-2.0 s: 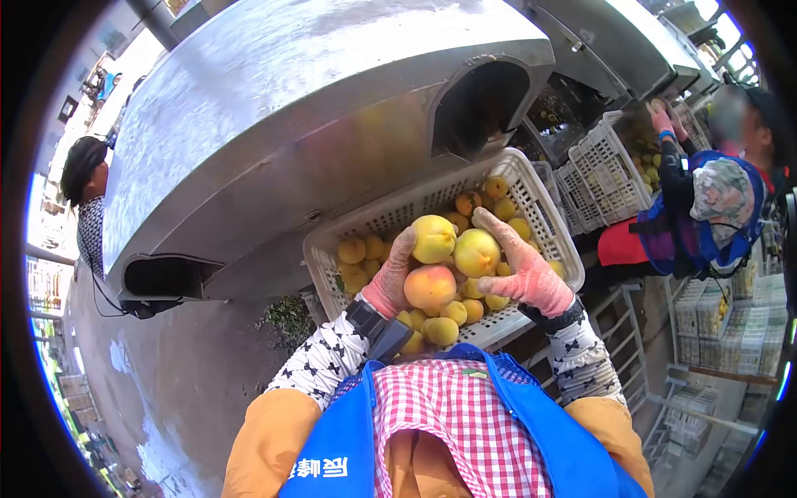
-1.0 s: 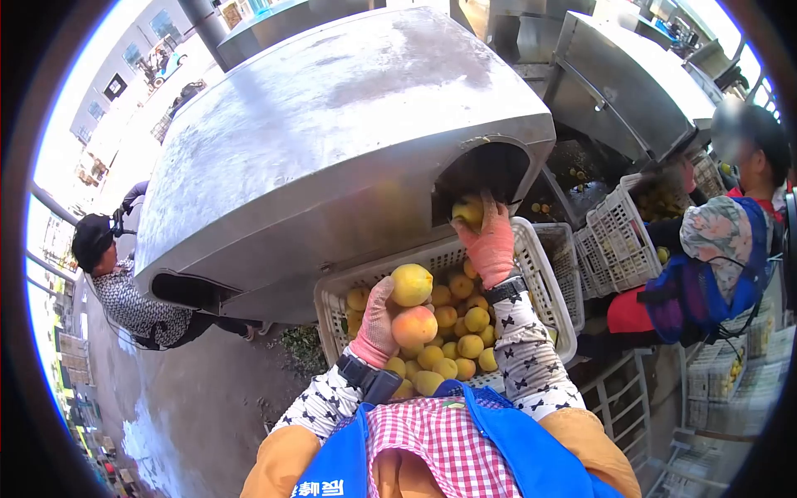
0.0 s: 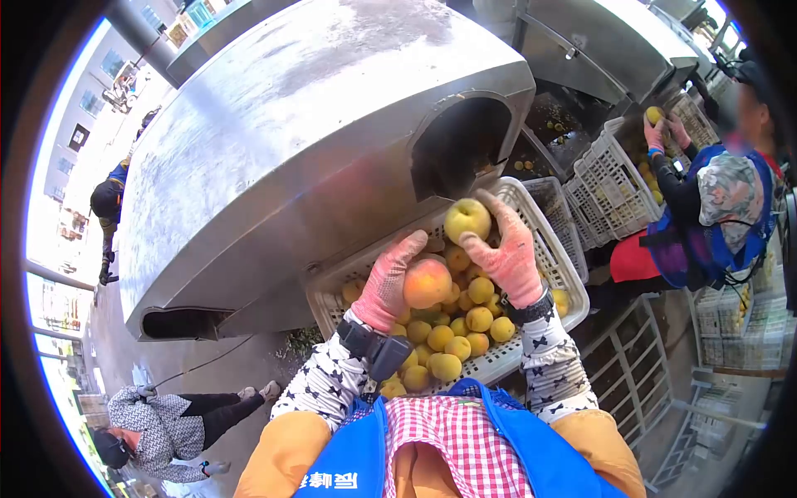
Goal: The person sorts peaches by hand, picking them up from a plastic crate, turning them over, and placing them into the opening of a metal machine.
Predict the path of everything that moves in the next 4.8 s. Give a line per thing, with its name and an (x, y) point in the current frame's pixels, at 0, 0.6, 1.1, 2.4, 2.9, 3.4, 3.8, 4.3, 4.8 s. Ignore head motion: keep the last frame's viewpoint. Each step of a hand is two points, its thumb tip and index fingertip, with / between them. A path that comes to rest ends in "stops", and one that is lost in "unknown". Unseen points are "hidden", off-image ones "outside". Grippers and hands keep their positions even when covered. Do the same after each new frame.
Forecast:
red-blushed peach: (427, 283) (418, 281) (449, 244) hidden hidden hidden hidden hidden hidden
creased yellow peach: hidden hidden hidden hidden (473, 238) (450, 177) hidden hidden hidden
blushed yellow peach: hidden hidden hidden hidden (415, 221) (404, 254) (424, 225) (457, 210) hidden
yellow peach: hidden hidden hidden hidden (434, 243) (412, 280) (419, 266) (431, 245) (422, 253)
left hand: (429, 246)/(443, 233) (416, 272)/(419, 255) (426, 220)/(451, 218) (448, 322)/(453, 297) (399, 223)/(432, 216) (396, 256)/(418, 257) (436, 239)/(429, 217) (441, 223)/(448, 213) (419, 249)/(424, 237)
right hand: (462, 237)/(482, 193) (434, 157)/(461, 123) (442, 271)/(458, 218) (475, 301)/(479, 276) (467, 253)/(477, 214) (440, 192)/(464, 152) (438, 206)/(468, 173) (452, 230)/(468, 184) (429, 176)/(459, 145)

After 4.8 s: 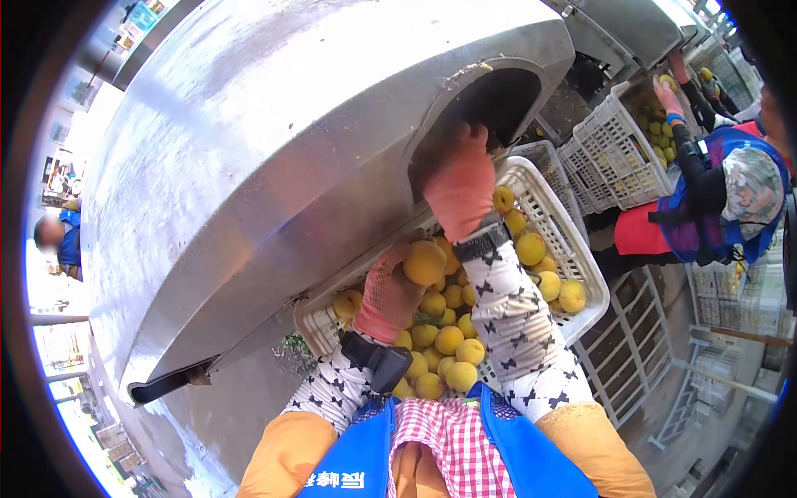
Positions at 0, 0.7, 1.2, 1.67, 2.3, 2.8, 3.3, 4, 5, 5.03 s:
yellow peach: (425, 263) (449, 252) (457, 167) hidden hidden hidden hidden hidden hidden hidden
pale yellow peach: hidden hidden hidden hidden (558, 294) (481, 185) hidden hidden hidden hidden
golden peach: hidden hidden hidden hidden hidden hidden (432, 259) (435, 153) hidden hidden
golden peach: hidden hidden hidden hidden hidden (487, 307) (423, 309) (430, 284) (457, 165) (456, 162)
left hand: (420, 259)/(424, 242) (436, 253)/(450, 226) (427, 248)/(448, 242) (450, 263)/(454, 245) (482, 329)/(495, 305) (483, 321)/(493, 289) (406, 256)/(443, 257) (399, 241)/(431, 245) (419, 235)/(447, 234) (423, 236)/(448, 236)
right hand: (424, 166)/(461, 124) (442, 284)/(464, 216) (446, 191)/(482, 135) (543, 214)/(548, 189) (560, 305)/(555, 270) (476, 208)/(504, 152) (456, 246)/(463, 171) (424, 158)/(458, 105) (441, 184)/(473, 133) (436, 178)/(465, 130)

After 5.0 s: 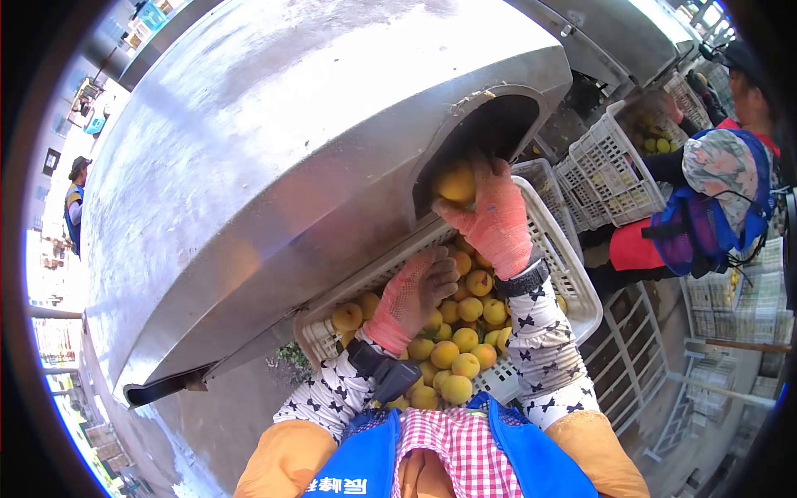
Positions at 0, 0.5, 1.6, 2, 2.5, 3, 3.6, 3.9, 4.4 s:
yellow peach: (524, 265) (524, 265) (426, 166) hidden hidden hidden hidden hidden hidden
orange-yellow peach: hidden (515, 301) (515, 301) (515, 301) (508, 281) (482, 272) (450, 179) hidden hidden
yellow-green peach: hidden hidden hidden (519, 318) (470, 274) (432, 288) (411, 277) (429, 272) (468, 260)
golden peach: hidden hidden hidden hidden (461, 324) (438, 341) (423, 326) (434, 329) (444, 324)
left hand: (422, 252)/(446, 252) (490, 280)/(486, 262) (511, 310)/(510, 284) (523, 324)/(527, 308) (436, 254)/(495, 267) (389, 288)/(445, 269) (370, 272)/(427, 268) (382, 252)/(451, 259) (457, 271)/(454, 230)
right hand: (435, 197)/(464, 151) (540, 281)/(542, 254) (418, 176)/(458, 134) (537, 265)/(541, 246) (518, 300)/(527, 254) (473, 316)/(510, 249) (436, 192)/(458, 147) (462, 256)/(479, 172) (464, 292)/(483, 218)

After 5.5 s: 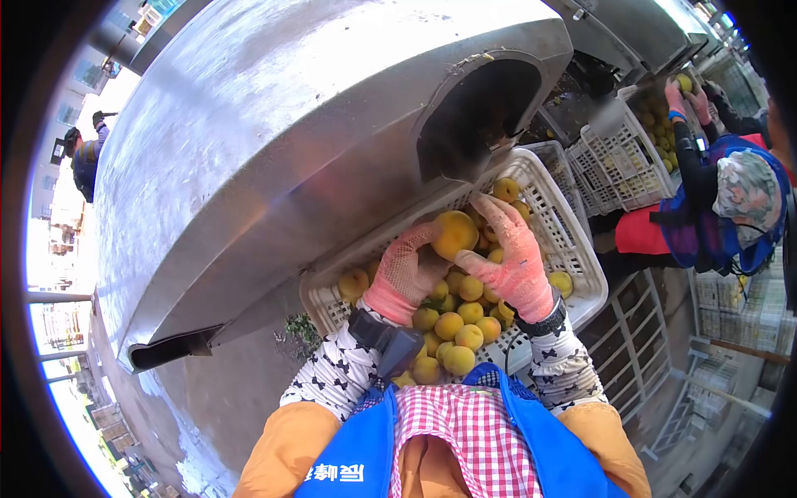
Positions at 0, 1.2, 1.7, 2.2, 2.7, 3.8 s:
yellow peach with leaf: hidden (493, 261) (501, 249) (474, 264) (473, 161) hidden
orange-yellow peach: hidden hidden hidden (431, 244) (417, 247) (456, 143)
yellow peach: hidden (470, 285) (457, 288) (433, 292) (417, 294) (434, 243)
left hand: (457, 255)/(450, 221) (475, 304)/(471, 271) (456, 308)/(451, 280) (419, 243)/(458, 234) (409, 263)/(426, 240) (420, 213)/(437, 211)
right hand: (462, 259)/(478, 195) (504, 259)/(507, 236) (504, 243)/(489, 248) (469, 295)/(479, 223) (448, 175)/(488, 116) (445, 158)/(472, 118)

